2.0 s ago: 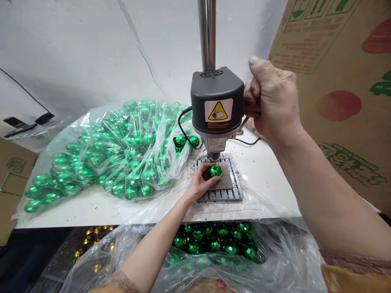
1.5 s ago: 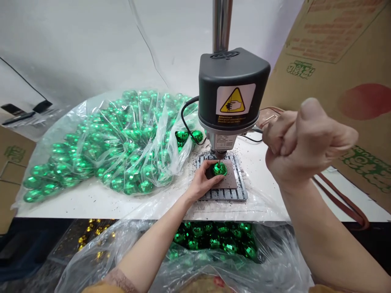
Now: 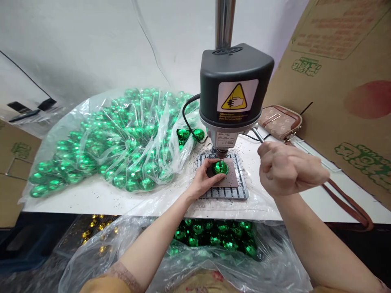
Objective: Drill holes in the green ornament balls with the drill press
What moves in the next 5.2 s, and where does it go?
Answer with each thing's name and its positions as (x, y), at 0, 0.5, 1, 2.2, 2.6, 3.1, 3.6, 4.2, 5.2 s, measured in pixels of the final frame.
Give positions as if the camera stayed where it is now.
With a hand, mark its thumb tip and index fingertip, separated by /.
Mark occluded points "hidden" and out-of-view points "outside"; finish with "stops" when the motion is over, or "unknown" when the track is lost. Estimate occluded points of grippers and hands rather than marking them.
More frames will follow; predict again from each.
green faceted ornament ball: (221, 168) (207, 215) hidden hidden hidden hidden hidden hidden hidden
green faceted ornament ball: (199, 135) (199, 135) (199, 135) (204, 147) (200, 166) (207, 169) (215, 165) (221, 168) (220, 169)
drill press feed lever: (259, 137) (259, 129) (259, 127) (263, 123) (263, 124) (267, 125) (271, 124) (265, 125) (258, 133)
left hand: (225, 175)/(218, 163) (215, 225)/(211, 208) (182, 167)/(189, 165) (204, 153)/(207, 145) (195, 162)/(196, 156) (210, 169)/(204, 159) (218, 170)/(212, 157) (225, 176)/(219, 160) (226, 177)/(219, 161)
right hand: (265, 157)/(280, 176) (300, 66)/(297, 113) (299, 71)/(286, 123) (299, 77)/(288, 129) (300, 79)/(289, 130) (306, 77)/(289, 130) (311, 76)/(291, 129) (300, 87)/(293, 138) (280, 147)/(284, 170)

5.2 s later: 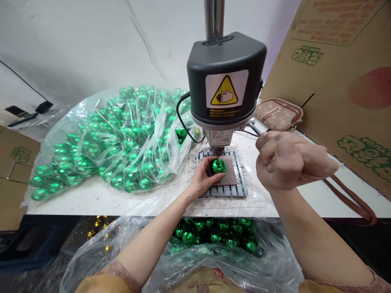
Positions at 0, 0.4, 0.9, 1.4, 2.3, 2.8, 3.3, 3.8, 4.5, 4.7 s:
green faceted ornament ball: (218, 167) (218, 167) (204, 205) hidden hidden hidden hidden hidden hidden hidden
green faceted ornament ball: (180, 136) (180, 136) (180, 136) (180, 136) (181, 144) (205, 166) (214, 164) (218, 166) stops
drill press feed lever: (255, 129) (256, 134) (257, 124) (256, 124) (258, 122) (259, 123) (261, 122) (262, 121) (257, 128) (257, 129)
left hand: (225, 174)/(218, 159) (224, 173)/(218, 159) (213, 212)/(207, 195) (188, 175)/(199, 169) (187, 148)/(183, 136) (208, 167)/(205, 154) (217, 168)/(212, 155) (223, 174)/(218, 158) stops
right hand: (277, 144)/(283, 168) (262, 153)/(278, 173) (305, 51)/(291, 113) (306, 60)/(289, 121) (299, 71)/(287, 126) (305, 68)/(292, 125) (308, 65)/(294, 124) (301, 67)/(295, 124) (284, 124)/(286, 158) (276, 139)/(290, 164)

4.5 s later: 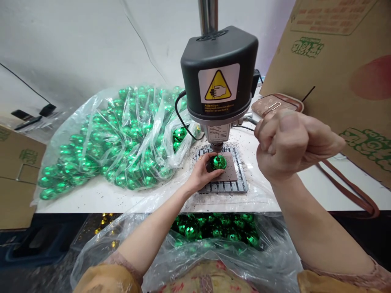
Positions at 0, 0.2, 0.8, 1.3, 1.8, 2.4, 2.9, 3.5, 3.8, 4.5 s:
green faceted ornament ball: hidden hidden hidden hidden hidden (180, 134) (190, 160) (213, 162) (216, 161) (221, 162)
left hand: (224, 170)/(218, 156) (224, 171)/(218, 156) (223, 171)/(217, 156) (221, 170)/(213, 159) (194, 190)/(200, 185) (183, 139)/(183, 127) (191, 153)/(193, 146) (212, 161)/(210, 153) (214, 161)/(213, 153) (217, 164)/(215, 153)
right hand: (277, 117)/(282, 152) (270, 132)/(285, 157) (264, 141)/(287, 164) (287, 68)/(286, 121) (289, 68)/(284, 121) (285, 68)/(282, 125) (292, 71)/(283, 127) (292, 75)/(288, 125) (292, 78)/(285, 125) (294, 73)/(286, 125)

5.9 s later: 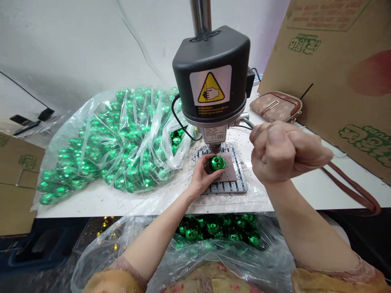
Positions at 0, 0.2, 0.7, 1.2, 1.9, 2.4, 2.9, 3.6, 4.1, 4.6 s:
green faceted ornament ball: (218, 164) (217, 164) (217, 164) (202, 238) (204, 241) stops
green faceted ornament ball: hidden hidden hidden hidden (177, 147) (199, 158) (213, 160) (216, 164) stops
left hand: (224, 170)/(215, 157) (224, 170)/(215, 157) (224, 169)/(215, 156) (207, 259)/(215, 244) (178, 154)/(181, 149) (198, 154)/(198, 149) (214, 159)/(206, 154) (222, 172)/(215, 156) stops
right hand: (264, 132)/(280, 159) (262, 139)/(281, 162) (269, 118)/(273, 153) (282, 67)/(281, 121) (282, 74)/(280, 127) (283, 78)/(281, 127) (282, 80)/(281, 127) (278, 88)/(280, 133) (276, 114)/(288, 151) (264, 138)/(285, 161)

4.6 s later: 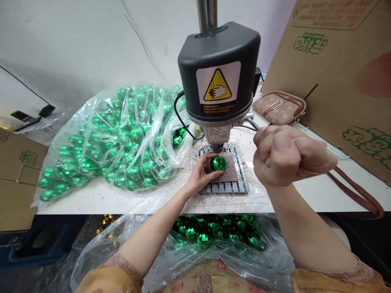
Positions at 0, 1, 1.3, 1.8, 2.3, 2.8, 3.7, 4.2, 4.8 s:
green faceted ornament ball: (219, 164) (194, 234) hidden hidden hidden hidden hidden hidden hidden
green faceted ornament ball: hidden hidden hidden (178, 137) (177, 137) (203, 173) (211, 162) (220, 163) (219, 163)
drill press feed lever: (254, 125) (254, 122) (252, 119) (253, 117) (254, 116) (263, 112) (258, 114) (259, 116) (256, 120)
left hand: (223, 172)/(217, 156) (198, 246)/(205, 237) (189, 231)/(185, 230) (176, 146)/(184, 141) (183, 140)/(182, 130) (200, 170)/(197, 160) (213, 162)/(204, 155) (223, 169)/(217, 155) (224, 171)/(217, 156)
right hand: (272, 138)/(291, 162) (295, 63)/(299, 116) (292, 69)/(287, 123) (289, 74)/(282, 125) (291, 77)/(284, 130) (297, 68)/(281, 126) (294, 77)/(288, 128) (298, 76)/(291, 129) (282, 113)/(281, 151)

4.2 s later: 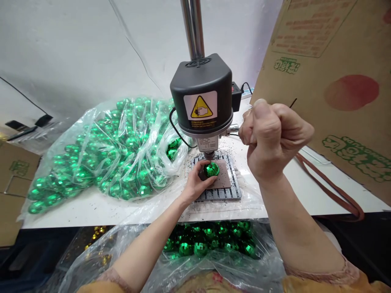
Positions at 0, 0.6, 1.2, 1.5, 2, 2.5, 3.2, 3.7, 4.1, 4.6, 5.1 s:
green faceted ornament ball: (212, 171) (212, 171) (212, 171) (211, 171) (200, 245) stops
green faceted ornament ball: hidden hidden hidden hidden hidden (176, 146) (171, 147) (193, 164) (203, 163) (210, 168) (212, 171)
left hand: (217, 177)/(210, 163) (218, 178)/(211, 164) (218, 178)/(211, 164) (218, 178)/(211, 164) (211, 250)/(209, 229) (171, 156)/(179, 153) (178, 151)/(178, 143) (189, 154)/(194, 155) (204, 164)/(199, 155) (212, 173)/(208, 160) (217, 178)/(211, 164)
right hand: (258, 104)/(262, 142) (253, 129)/(259, 159) (249, 147)/(267, 169) (252, 130)/(263, 160) (253, 75)/(254, 119) (256, 74)/(253, 120) (258, 76)/(255, 121) (259, 77)/(257, 122) (260, 78)/(259, 123) (259, 77)/(261, 122) (259, 76)/(262, 125)

